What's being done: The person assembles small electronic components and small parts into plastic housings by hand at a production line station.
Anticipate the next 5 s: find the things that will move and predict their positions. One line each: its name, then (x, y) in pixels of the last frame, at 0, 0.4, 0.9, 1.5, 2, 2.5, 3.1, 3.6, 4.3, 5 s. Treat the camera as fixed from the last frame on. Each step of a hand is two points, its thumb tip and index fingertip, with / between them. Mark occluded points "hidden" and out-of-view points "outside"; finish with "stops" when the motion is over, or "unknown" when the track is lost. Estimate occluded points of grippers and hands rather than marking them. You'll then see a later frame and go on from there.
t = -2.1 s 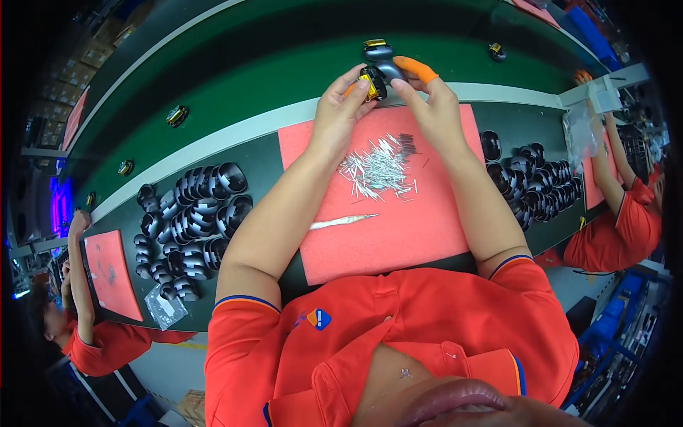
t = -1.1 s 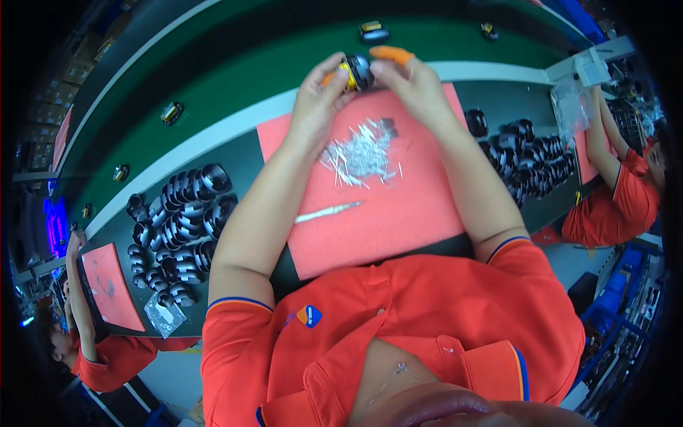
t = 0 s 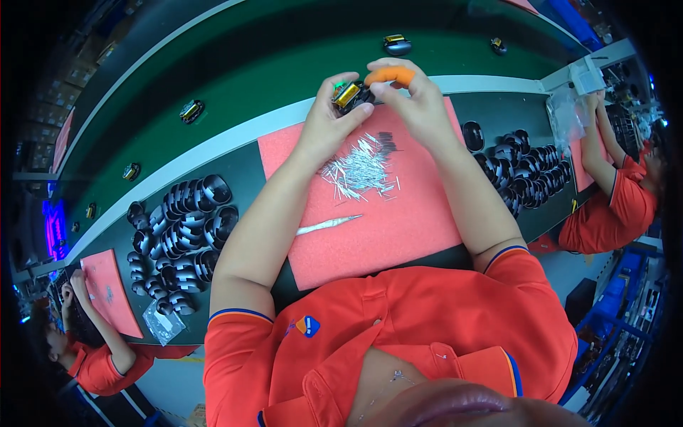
black module with yellow battery: (348, 95) (350, 87) (345, 91) (334, 86) (324, 45) stops
dark gray plastic lid: (361, 99) (362, 92) (357, 95) (344, 90) (332, 46) stops
black module with yellow battery: (191, 111) (191, 111) (191, 111) (191, 111) (191, 111) (254, 72) (327, 89) (331, 87) (336, 90) (314, 82)
dark gray plastic lid: (472, 136) (472, 136) (472, 136) (472, 136) (472, 136) (473, 123) (359, 81) (354, 77) (358, 81) (325, 78)
left hand: (372, 105)/(356, 76) (372, 103)/(359, 79) (368, 101)/(354, 72) (359, 89)/(331, 66) (292, 45)/(277, 39) (242, 75)/(237, 58) (328, 85)/(326, 72) (337, 88)/(336, 79) (342, 92)/(338, 80) (308, 79)/(314, 74)
right hand: (379, 84)/(376, 74) (374, 92)/(372, 81) (374, 95)/(366, 79) (403, 71)/(399, 52) (487, 107)/(491, 107) (471, 117)/(481, 109) (369, 75)/(363, 60) (357, 88)/(365, 62) (359, 94)/(373, 69) (384, 118)/(385, 108)

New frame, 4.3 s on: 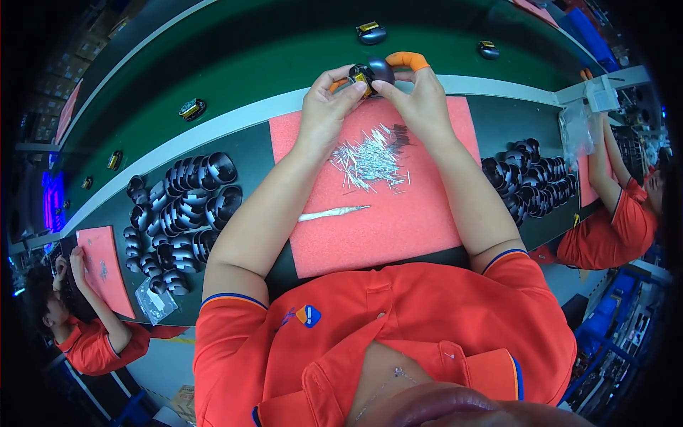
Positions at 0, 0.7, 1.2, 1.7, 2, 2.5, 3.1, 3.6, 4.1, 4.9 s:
black module with yellow battery: (362, 81) (341, 71) (332, 76) (368, 82) (370, 80) (367, 79) (346, 85) (390, 46) (378, 31) (378, 31)
dark gray plastic lid: (379, 73) (347, 66) (337, 72) (377, 85) (378, 89) (375, 88) (356, 91) (393, 55) (382, 39) (382, 39)
black module with yellow battery: (192, 109) (192, 109) (192, 109) (192, 109) (192, 109) (192, 109) (192, 109) (192, 109) (192, 109) (350, 66)
dark gray plastic lid: hidden hidden hidden hidden hidden hidden hidden hidden (528, 146) (412, 68)
left hand: (361, 81)/(357, 69) (327, 64)/(333, 60) (315, 62)/(336, 59) (379, 100)/(364, 71) (382, 101)/(369, 72) (380, 100)/(366, 72) (364, 96)/(351, 74) (357, 55)/(330, 33) (305, 41)/(286, 23) (340, 64)/(349, 58)
right hand: (378, 85)/(395, 61) (400, 112)/(402, 102) (399, 112)/(409, 108) (399, 74)/(393, 64) (385, 90)/(383, 83) (385, 87)/(382, 71) (370, 96)/(365, 75) (459, 75)/(455, 58) (528, 140)/(536, 144) (426, 53)/(409, 52)

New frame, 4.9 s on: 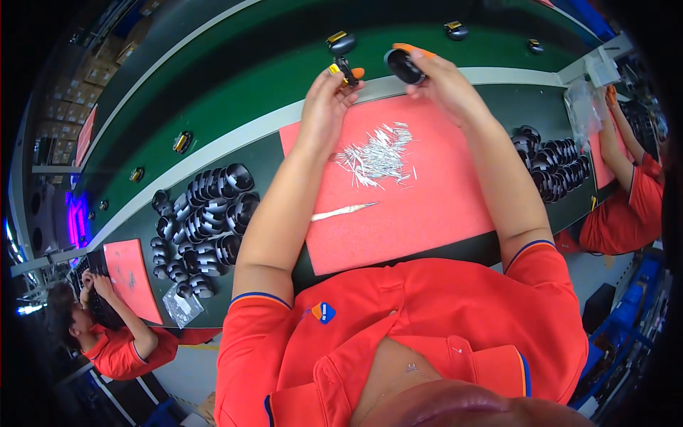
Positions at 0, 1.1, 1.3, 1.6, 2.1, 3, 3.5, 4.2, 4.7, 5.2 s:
black module with yellow battery: (344, 73) (359, 82) (358, 80) (359, 84) (326, 79) (361, 86) (358, 85) (341, 88) (336, 54) (362, 39)
dark gray plastic lid: (406, 66) (366, 73) (368, 73) (367, 80) (332, 73) (372, 90) (368, 89) (352, 91) (346, 56) (366, 37)
black module with yellow battery: (182, 142) (182, 142) (182, 142) (182, 142) (182, 142) (182, 142) (182, 142) (182, 142) (182, 142) (263, 99)
left hand: (337, 71)/(346, 64) (365, 82)/(359, 71) (363, 82)/(358, 72) (361, 80)/(359, 69) (321, 69)/(334, 66) (386, 97)/(374, 74) (386, 98)/(374, 75) (373, 94)/(358, 72) (359, 62)/(330, 47) (297, 73)/(273, 58)
right hand: (415, 49)/(401, 51) (380, 81)/(384, 56) (379, 84)/(386, 59) (381, 82)/(383, 67) (395, 128)/(389, 117) (388, 84)/(387, 79) (388, 85)/(385, 74) (375, 94)/(369, 77) (407, 68)/(408, 46) (384, 78)/(377, 63)

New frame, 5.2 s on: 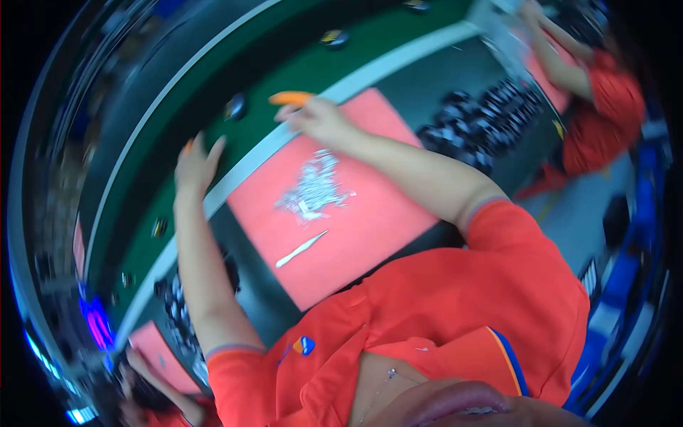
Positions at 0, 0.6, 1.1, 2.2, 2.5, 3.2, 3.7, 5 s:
black module with yellow battery: (193, 183) (245, 133) (246, 147) (233, 157) (233, 155) (224, 154) (224, 163) (238, 159)
dark gray plastic lid: hidden hidden (530, 95) (251, 132) (252, 133) (235, 142) (237, 154) (258, 153)
left hand: (225, 139)/(203, 132) (230, 130)/(237, 114) (235, 143)/(245, 127) (261, 136)/(264, 124) (262, 136)/(263, 124) (237, 137)/(248, 126) (236, 140)/(256, 129) (287, 147)/(274, 126)
right hand: (287, 117)/(279, 104) (523, 65)/(523, 65) (531, 86)/(531, 95) (278, 126)/(276, 103) (280, 128)/(277, 104) (318, 150)/(321, 142) (307, 132)/(308, 127) (287, 132)/(279, 123)

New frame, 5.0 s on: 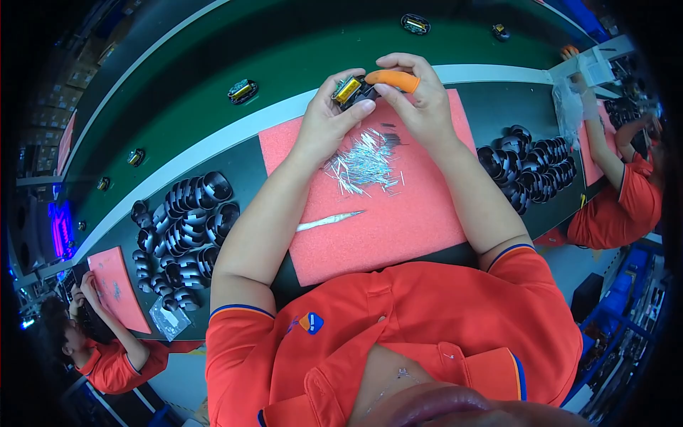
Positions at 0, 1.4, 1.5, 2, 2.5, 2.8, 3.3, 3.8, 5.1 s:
black module with yellow battery: (348, 91) (342, 89) (351, 70) (327, 31) stops
dark gray plastic lid: (362, 95) (355, 92) (362, 74) (338, 32) stops
black module with yellow battery: (242, 91) (242, 91) (242, 91) (262, 81) (282, 72) (295, 64) (295, 93) (297, 92) (304, 88)
dark gray plastic lid: hidden hidden hidden hidden (568, 164) (575, 167) (410, 55) (328, 69) (331, 73)
left hand: (375, 104)/(361, 75) (364, 95)/(342, 70) (371, 82)/(344, 56) (318, 34)/(294, 22) (278, 69)/(270, 58) (276, 58)/(283, 49) (293, 84)/(299, 71) (309, 84)/(314, 71) (307, 87)/(309, 74)
right hand: (381, 88)/(377, 75) (379, 85)/(376, 61) (426, 71)/(425, 46) (590, 158)/(589, 150) (574, 159)/(569, 167) (584, 159)/(583, 165) (432, 56)/(421, 41) (334, 81)/(341, 54) (331, 89)/(347, 63)

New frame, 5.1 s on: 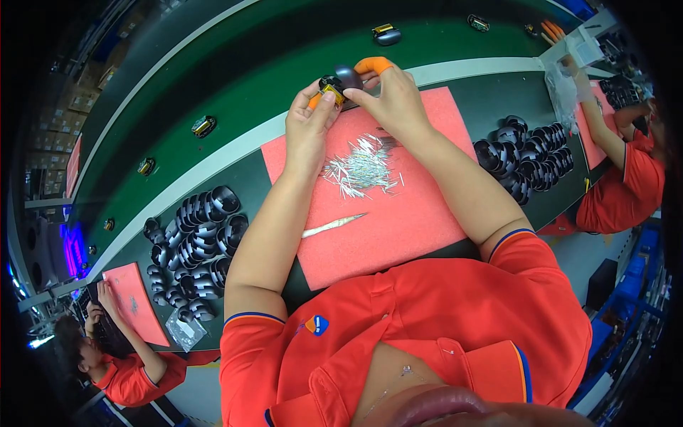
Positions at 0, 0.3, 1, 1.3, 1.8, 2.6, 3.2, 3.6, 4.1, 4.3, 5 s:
black module with yellow battery: (332, 91) (335, 92) (291, 93) (319, 96) (331, 101) (322, 99) (322, 87) (319, 54) (334, 45) stops
dark gray plastic lid: (348, 79) (345, 86) (301, 85) (331, 96) (344, 105) (335, 102) (334, 90) (326, 59) (341, 52) stops
black module with yellow battery: (203, 126) (203, 126) (203, 126) (203, 126) (203, 126) (203, 126) (203, 126) (203, 126) (203, 126) (317, 70) (280, 119)
dark gray plastic lid: hidden hidden hidden hidden hidden hidden hidden hidden (562, 153) (561, 153) (419, 63)
left hand: (328, 91)/(328, 81) (330, 92)/(331, 79) (284, 82)/(304, 77) (311, 85)/(325, 78) (360, 109)/(345, 84) (353, 104)/(334, 78) (348, 91)/(318, 75) (325, 60)/(306, 46) (281, 76)/(274, 57) (272, 81)/(269, 66) (298, 97)/(303, 84)
right hand: (349, 93)/(361, 69) (351, 95)/(354, 79) (382, 122)/(388, 114) (372, 86)/(370, 82) (359, 95)/(357, 90) (355, 98)/(345, 82) (381, 67)/(379, 39) (541, 99)/(532, 83) (570, 149)/(565, 155) (566, 150)/(566, 159) (441, 58)/(427, 48)

